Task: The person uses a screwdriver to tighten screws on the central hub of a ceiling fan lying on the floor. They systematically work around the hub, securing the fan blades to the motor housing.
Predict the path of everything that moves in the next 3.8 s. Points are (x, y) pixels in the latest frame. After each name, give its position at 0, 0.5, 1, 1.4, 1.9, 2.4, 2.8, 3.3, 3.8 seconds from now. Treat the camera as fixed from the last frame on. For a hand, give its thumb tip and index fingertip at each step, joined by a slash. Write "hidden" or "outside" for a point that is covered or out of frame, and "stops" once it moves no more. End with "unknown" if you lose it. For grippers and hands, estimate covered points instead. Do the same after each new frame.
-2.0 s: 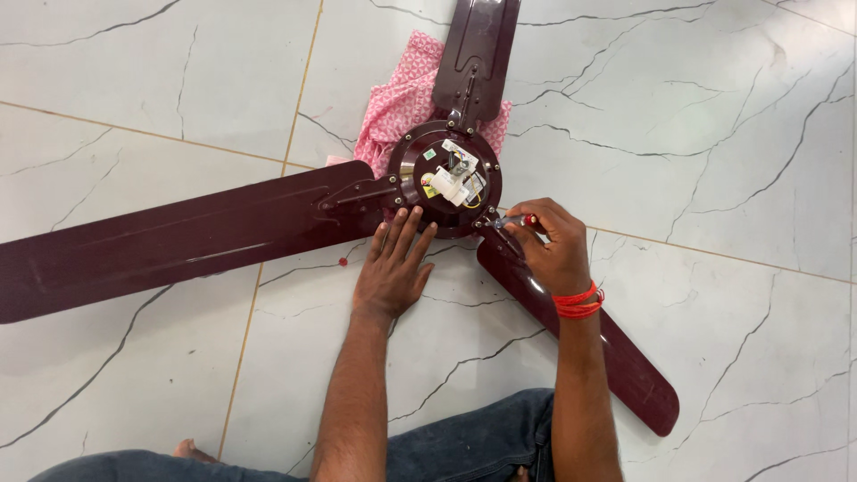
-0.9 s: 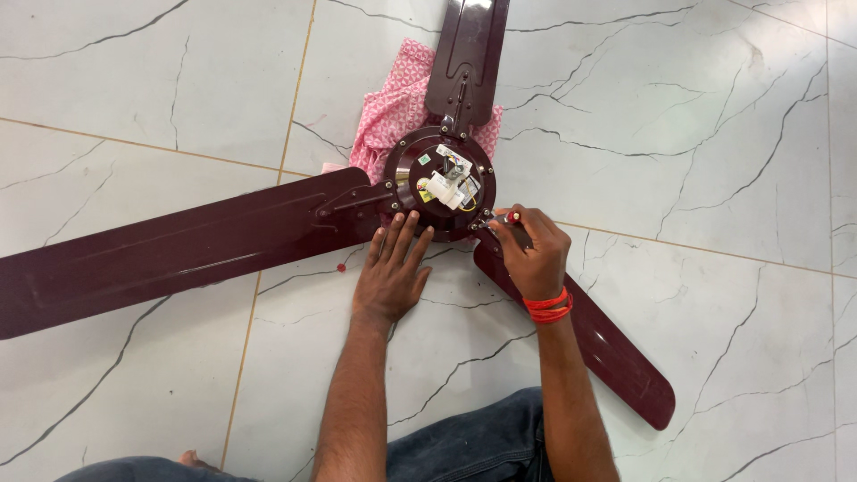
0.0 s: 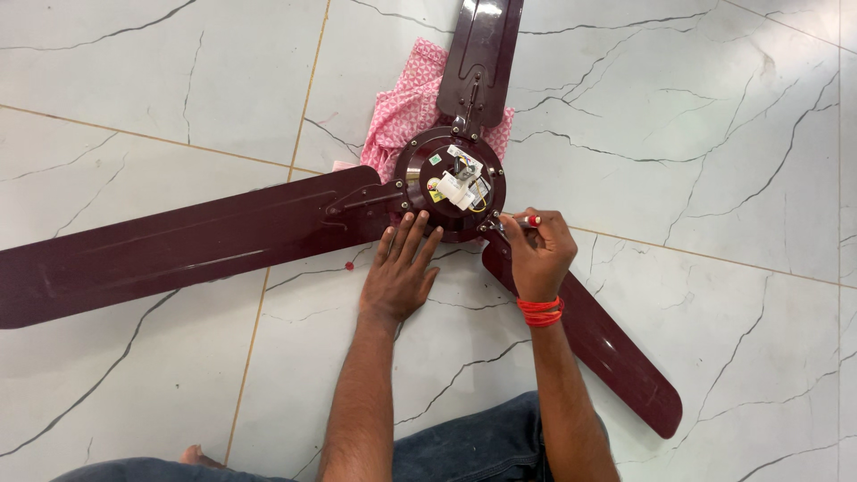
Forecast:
clear screwdriver with red cap: (520, 221) (512, 219) (524, 236) (525, 226) (515, 232) (522, 219) (485, 223) (534, 140) (485, 104)
right hand: (504, 216)/(515, 219) (500, 219)/(512, 209) (518, 241)/(514, 217) (512, 222)/(516, 217) (500, 236)/(510, 215) (514, 222)/(546, 194) (486, 228)/(506, 203) (533, 141)/(564, 116) (479, 107)/(496, 77)

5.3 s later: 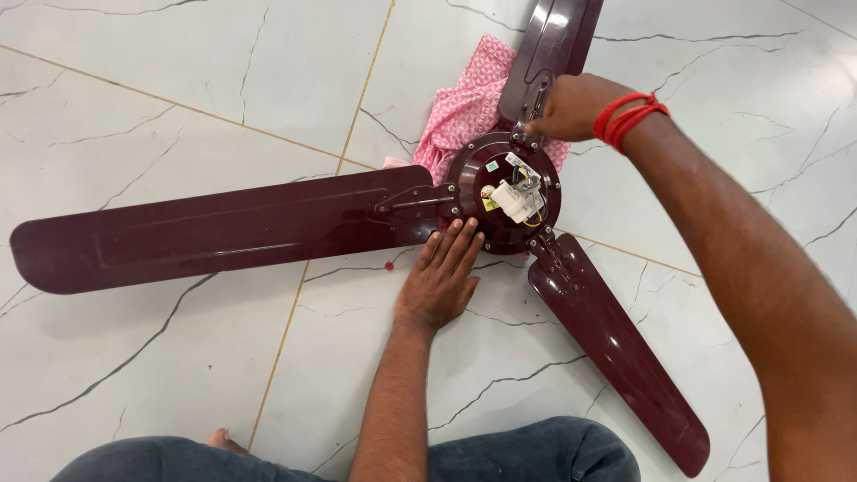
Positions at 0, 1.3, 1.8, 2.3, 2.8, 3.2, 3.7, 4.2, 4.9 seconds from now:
right hand: (530, 131)/(573, 135) (543, 134)/(551, 136) (543, 141)/(566, 147) (546, 130)/(555, 134) (551, 128)/(563, 124) (539, 132)/(563, 129) (551, 140)/(565, 128) (542, 132)/(577, 141) (558, 132)/(567, 130)

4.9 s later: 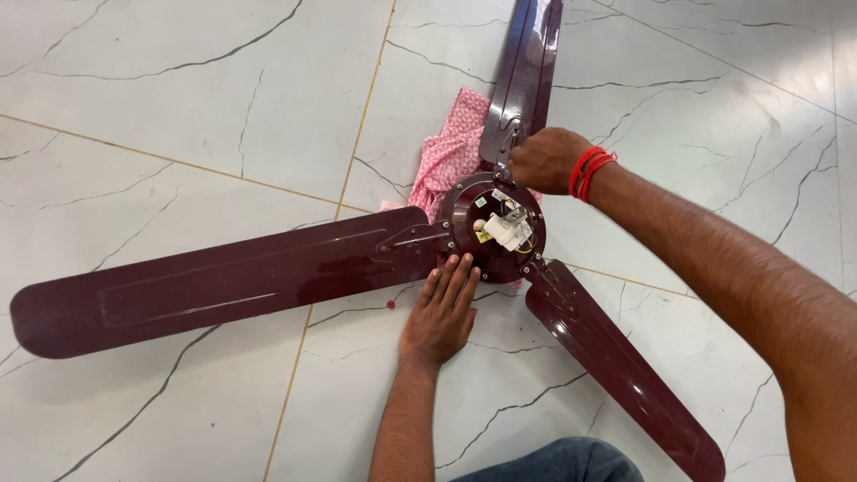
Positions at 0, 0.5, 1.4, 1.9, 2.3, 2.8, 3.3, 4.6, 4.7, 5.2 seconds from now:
clear screwdriver with red cap: (515, 170) (517, 171) hidden hidden (551, 173) (561, 237) (583, 239) (533, 227) stops
left hand: (475, 309)/(476, 267) (475, 310)/(475, 268) (475, 310)/(475, 268) (477, 310)/(475, 267) (476, 312)/(474, 271) (472, 313)/(471, 270) (472, 311)/(469, 268) (491, 151)/(468, 142) (491, 150)/(470, 145) (487, 145)/(472, 139)
right hand: (528, 168)/(536, 167) (519, 171)/(549, 180) (516, 171)/(536, 161) (514, 170)/(525, 167) (565, 187)/(562, 176) (560, 244)/(600, 221) (577, 227)/(580, 227) (527, 230)/(531, 229) stops

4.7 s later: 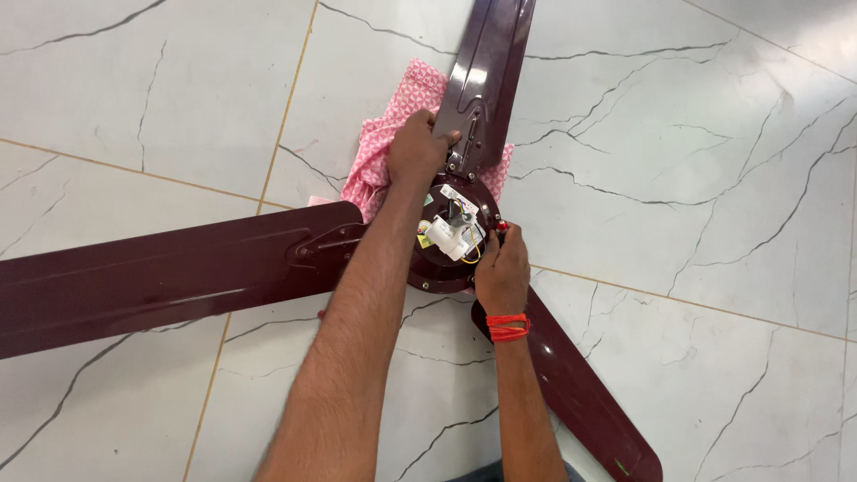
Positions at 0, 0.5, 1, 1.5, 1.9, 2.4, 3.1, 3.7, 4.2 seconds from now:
clear screwdriver with red cap: (501, 229) (501, 227) (501, 229) (498, 229) (502, 232) (501, 236) (541, 250) (509, 169) (512, 166)
left hand: (458, 136)/(436, 127) (452, 129)/(437, 120) (454, 131)/(432, 113) (459, 171)/(443, 128) (450, 175)/(437, 120) (444, 173)/(430, 136) (425, 307)/(413, 258) (430, 300)/(417, 253) (431, 300)/(419, 253)
right hand: (492, 234)/(497, 230) (493, 234)/(498, 230) (493, 235)/(498, 230) (490, 234)/(495, 231) (492, 236)/(496, 233) (494, 238)/(497, 236) (523, 238)/(536, 230) (497, 169)/(508, 155) (503, 168)/(519, 140)

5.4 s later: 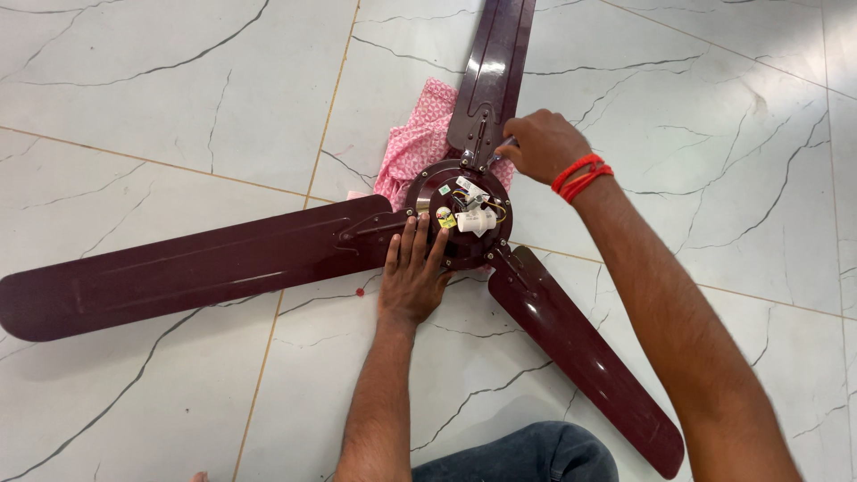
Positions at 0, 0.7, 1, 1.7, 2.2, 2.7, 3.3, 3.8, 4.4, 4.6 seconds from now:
clear screwdriver with red cap: (503, 147) (481, 160) hidden hidden hidden (479, 154) stops
right hand: (497, 151)/(511, 145) (497, 163)/(509, 163) (495, 160)/(499, 156) (490, 162)/(490, 158) (493, 168)/(514, 170) (485, 161)/(491, 159) (495, 161)/(491, 156) (499, 160)/(497, 152) stops

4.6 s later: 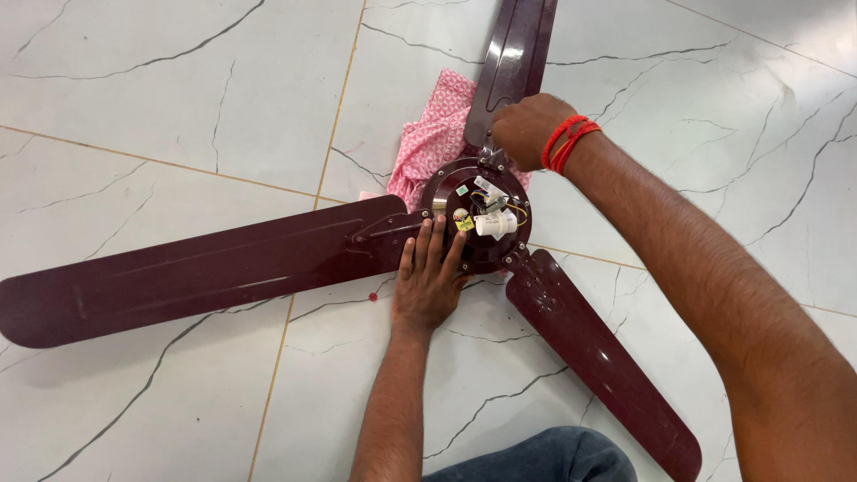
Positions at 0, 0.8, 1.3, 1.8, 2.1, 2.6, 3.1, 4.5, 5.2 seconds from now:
clear screwdriver with red cap: (495, 153) hidden hidden hidden hidden hidden hidden (518, 179) (483, 234)
left hand: (471, 274)/(460, 230) (471, 276)/(461, 231) (471, 275)/(462, 231) (473, 277)/(462, 231) (471, 274)/(461, 230) (472, 273)/(463, 229) (472, 271)/(464, 227) (471, 269)/(464, 223) (411, 298)/(404, 236)
right hand: (521, 154)/(519, 146) (495, 149)/(508, 145) (507, 151)/(518, 142) (499, 156)/(504, 147) (505, 149)/(509, 143) (510, 158)/(509, 150) (487, 148)/(488, 145) (520, 206)/(525, 175) (480, 240)/(513, 210)

